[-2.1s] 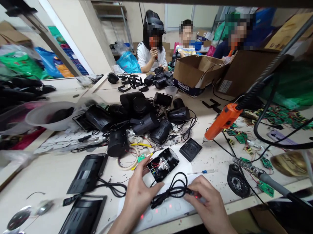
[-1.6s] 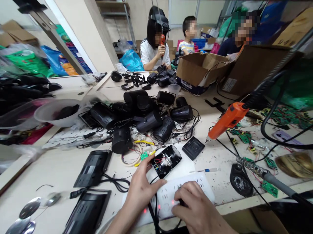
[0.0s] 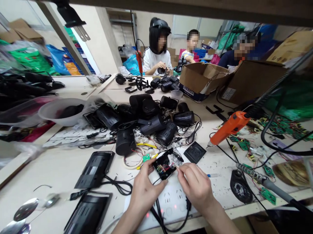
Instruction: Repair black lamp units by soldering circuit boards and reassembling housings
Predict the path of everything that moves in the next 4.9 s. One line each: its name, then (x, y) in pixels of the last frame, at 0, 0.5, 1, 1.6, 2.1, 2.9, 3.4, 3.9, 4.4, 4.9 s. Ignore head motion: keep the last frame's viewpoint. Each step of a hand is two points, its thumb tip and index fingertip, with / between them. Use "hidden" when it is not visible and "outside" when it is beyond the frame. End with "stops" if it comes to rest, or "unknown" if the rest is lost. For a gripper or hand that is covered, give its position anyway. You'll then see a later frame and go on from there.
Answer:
small green circuit board: (164, 169) (166, 167) (167, 167) (166, 172) (166, 171) (164, 174) (166, 175) (163, 177) stops
small motor with black pattern disc: (178, 162) (193, 164) (192, 164) (190, 167) (191, 166) (191, 175) (189, 179) (188, 175) (189, 174) (187, 171)
left hand: (163, 179)/(156, 160) (163, 176)/(158, 161) (162, 174)/(158, 169) (165, 169)/(164, 168) (165, 165)/(165, 166) (167, 170)/(162, 171) (167, 179)/(164, 174) (162, 183)/(160, 173) (162, 183)/(157, 175) (163, 183)/(158, 175)
right hand: (182, 170)/(177, 172) (198, 176)/(193, 176) (200, 178)/(192, 175) (198, 178)/(194, 178) (197, 177)/(194, 179) (199, 190)/(195, 191) (198, 195)/(193, 195) (196, 189)/(191, 189) (198, 188)/(193, 185) (197, 183)/(193, 187)

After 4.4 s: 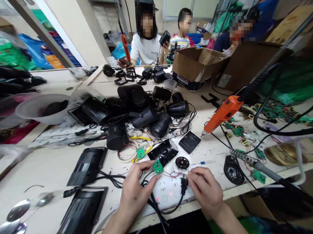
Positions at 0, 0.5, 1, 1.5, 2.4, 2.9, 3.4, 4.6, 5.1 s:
black power cord with plug: (161, 209) (161, 209) (161, 209) (161, 209) (165, 211) (162, 215) (167, 217) (165, 221) (164, 221)
small green circuit board: (157, 167) (158, 168) (158, 168) (165, 171) (172, 164) (177, 175) (173, 180) (167, 178) (170, 191)
left hand: (156, 174)/(151, 167) (157, 174)/(152, 167) (157, 173)/(151, 167) (168, 172)/(158, 169) (156, 170)/(158, 171) (157, 180)/(162, 175) (170, 189)/(168, 190) (165, 180)/(165, 185) (167, 184)/(165, 190)
right hand: (192, 176)/(186, 174) (191, 171)/(187, 175) (189, 171)/(186, 173) (177, 181)/(171, 170) (176, 167)/(173, 167) (183, 171)/(173, 169) (180, 176)/(173, 179) (175, 173)/(165, 171) (170, 183)/(169, 191)

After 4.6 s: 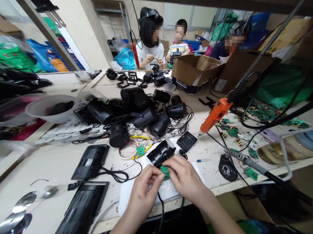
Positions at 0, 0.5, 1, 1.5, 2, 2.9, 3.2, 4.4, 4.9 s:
black power cord with plug: (163, 208) (162, 210) (163, 212) (165, 219) (164, 220) (161, 231) outside (176, 223) (178, 227)
small green circuit board: (165, 172) (167, 184) (172, 180) (175, 179) (175, 179) (170, 186) (171, 189) (173, 193) (178, 193)
grey and black soldering iron: (261, 170) (261, 170) (261, 170) (261, 170) (261, 170) (261, 170) (261, 170) (261, 170) (290, 182)
left hand: (163, 174)/(163, 179) (165, 178)/(163, 184) (167, 181)/(164, 186) (173, 186)/(167, 191) (169, 190)/(173, 188) (165, 194)/(167, 189) (167, 198)/(167, 196) (168, 202)/(175, 196) (175, 204)/(179, 196)
right hand: (172, 168)/(163, 167) (168, 176)/(167, 184) (176, 186)/(175, 172) (180, 180)/(177, 172) (180, 179)/(174, 171) (178, 185)/(170, 178) (177, 188)/(172, 181) (265, 185)/(277, 177) (286, 173)/(271, 163)

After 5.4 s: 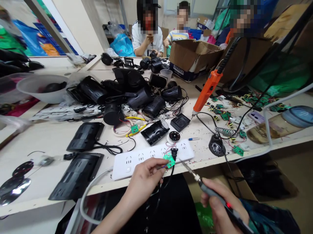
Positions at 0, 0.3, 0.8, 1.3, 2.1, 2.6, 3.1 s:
black power cord with plug: (165, 186) (164, 187) (164, 186) (162, 188) (170, 177) (169, 179) (169, 181)
grey and black soldering iron: (218, 199) (186, 176) (186, 171) (185, 173) (247, 184) (240, 179) (233, 194)
left hand: (167, 169)/(168, 163) (168, 166)/(169, 163) stops
right hand: (211, 195)/(203, 181) (181, 168)/(176, 164) (178, 163)/(175, 158) (179, 163)/(176, 158) (232, 166)/(230, 162) (225, 162)/(224, 159) (221, 184)/(217, 178)

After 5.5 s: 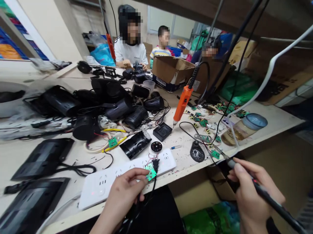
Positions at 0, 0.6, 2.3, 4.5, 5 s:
black power cord with plug: (149, 194) (147, 199) (152, 187) (125, 193) (131, 193)
small green circuit board: (150, 172) (150, 174) hidden (132, 143) (132, 143)
grey and black soldering iron: (247, 175) (223, 153) stops
left hand: (147, 180)/(148, 174) (148, 181)/(148, 177) (136, 184)/(134, 175) unknown
right hand: (234, 162)/(234, 158) (191, 170)/(194, 168) unknown

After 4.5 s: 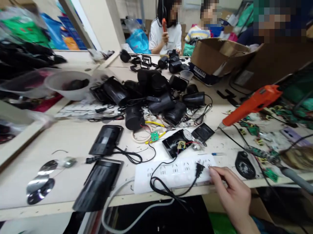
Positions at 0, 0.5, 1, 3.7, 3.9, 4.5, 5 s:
black power cord with plug: (171, 189) (175, 191) (175, 192) (195, 155) (184, 151) (132, 146) (122, 148)
right hand: (211, 171)/(208, 171) (206, 177)/(193, 168) (205, 181)/(195, 172) (194, 165)/(190, 168) (185, 170)/(182, 173) (206, 148)/(202, 149) (202, 145)/(200, 148)

